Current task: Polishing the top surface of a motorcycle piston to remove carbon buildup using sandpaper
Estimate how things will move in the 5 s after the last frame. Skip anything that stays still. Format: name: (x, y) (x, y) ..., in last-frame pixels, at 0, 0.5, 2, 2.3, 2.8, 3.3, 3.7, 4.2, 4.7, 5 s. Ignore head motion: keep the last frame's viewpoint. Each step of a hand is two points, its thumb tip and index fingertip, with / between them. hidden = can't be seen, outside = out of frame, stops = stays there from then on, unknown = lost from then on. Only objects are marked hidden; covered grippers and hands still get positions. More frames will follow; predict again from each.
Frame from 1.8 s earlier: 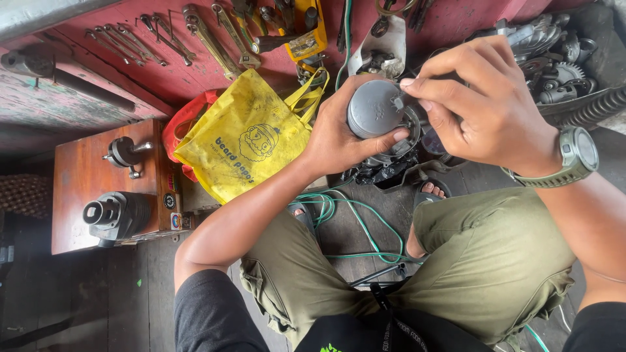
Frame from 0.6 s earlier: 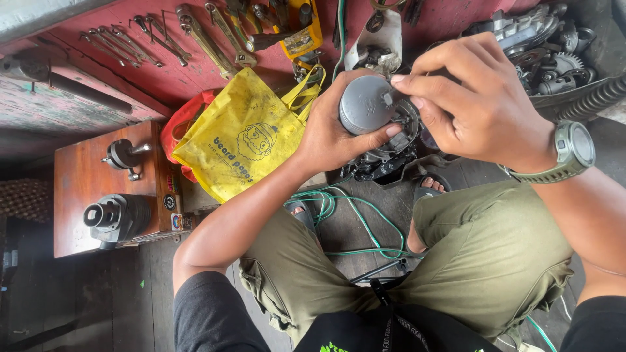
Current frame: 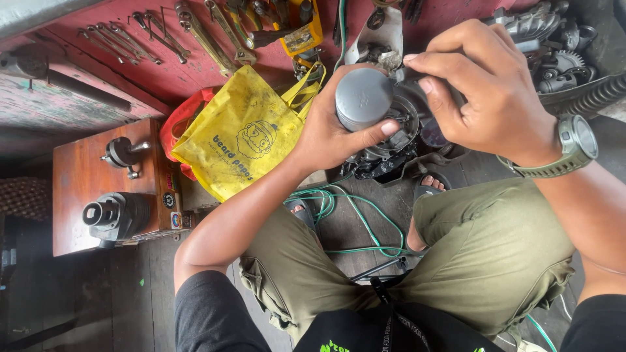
small piece of grey sandpaper: (400, 72) (392, 85) (390, 87) (389, 92) (392, 89) (390, 102) stops
left hand: (395, 124)/(379, 72) (394, 125)/(382, 75) (338, 82)/(377, 69) (340, 85)/(377, 70) (342, 84)/(378, 69) (350, 87)/(381, 72) stops
right hand: (427, 71)/(412, 61) (417, 83)/(404, 70) (415, 70)/(397, 72) (418, 73)/(394, 76) (418, 69)/(397, 72) (405, 94)/(385, 92) (406, 95)/(384, 89) (408, 95)/(372, 96) (406, 98)/(373, 96) (412, 94)/(378, 90)

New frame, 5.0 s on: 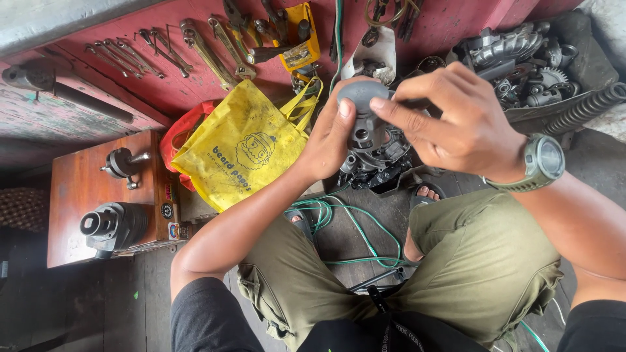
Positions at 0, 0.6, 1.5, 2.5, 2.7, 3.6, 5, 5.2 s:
left hand: (349, 103)/(377, 87) (344, 100)/(376, 86) (343, 100)/(376, 84) (349, 105)/(377, 90) (342, 105)/(375, 87) (341, 103)/(376, 88) (352, 110)/(379, 91) (356, 114)/(386, 95)
right hand: (405, 107)/(373, 103) (402, 98)/(378, 96) (404, 95)/(383, 91) (405, 110)/(374, 105) (400, 106)/(377, 98) (404, 102)/(381, 94) (397, 122)/(369, 116) (402, 118)/(369, 116)

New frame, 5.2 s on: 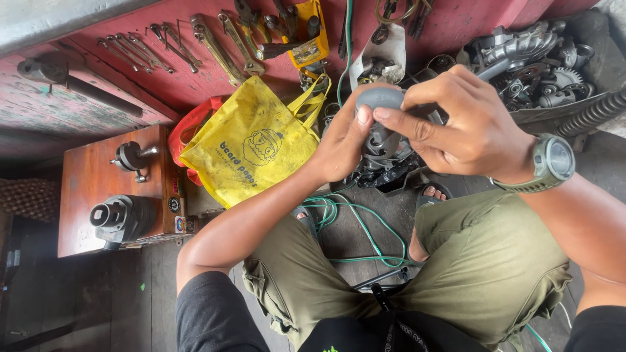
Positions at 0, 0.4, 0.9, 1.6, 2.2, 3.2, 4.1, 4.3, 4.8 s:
left hand: (365, 111)/(395, 93) (356, 107)/(385, 86) (358, 106)/(388, 89) (352, 101)/(385, 86) (350, 104)/(386, 86) (350, 103)/(385, 86) (351, 105)/(387, 88) (357, 106)/(387, 90) (358, 109)/(389, 89)
right hand: (411, 116)/(378, 113) (414, 111)/(382, 106) (410, 117)/(380, 111) (415, 105)/(387, 98) (416, 104)/(389, 96) (414, 106)/(389, 93) (418, 103)/(390, 97) (409, 118)/(382, 107) (405, 123)/(378, 116)

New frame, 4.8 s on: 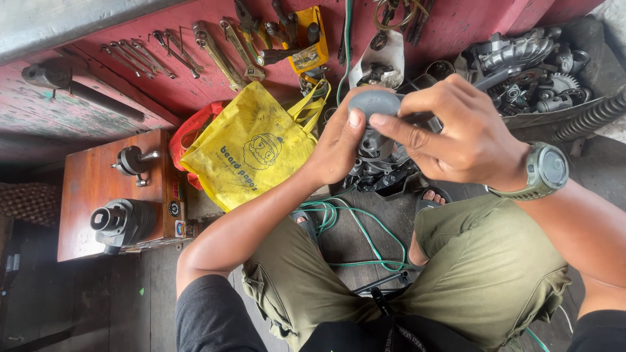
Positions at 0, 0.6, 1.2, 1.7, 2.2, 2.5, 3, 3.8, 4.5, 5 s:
small piece of grey sandpaper: hidden hidden (387, 124) (390, 117) (386, 127) hidden hidden (388, 125) (381, 134) (379, 136)
left hand: (357, 114)/(387, 94) (354, 113)/(388, 95) (347, 112)/(388, 94) (344, 112)/(386, 93) (348, 115)/(387, 95) (360, 120)/(392, 98) (358, 117)/(390, 97) (348, 116)/(385, 94) (353, 118)/(387, 95) (353, 114)/(387, 97)
right hand: (404, 128)/(377, 121) (408, 123)/(380, 117) (419, 110)/(389, 101) (415, 103)/(392, 95) (417, 112)/(387, 108) (399, 130)/(372, 124) (402, 127)/(374, 124) (418, 112)/(390, 103) (407, 124)/(382, 116) (405, 127)/(377, 119)

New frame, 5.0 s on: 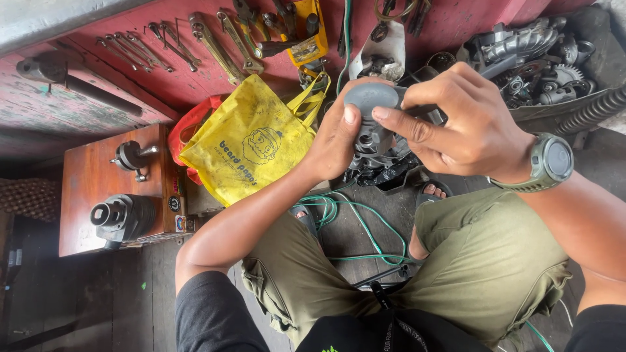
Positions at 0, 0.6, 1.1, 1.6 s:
right hand: (406, 120)/(377, 112) (406, 121)/(380, 113) (393, 100)/(381, 95) (385, 107)/(387, 97)

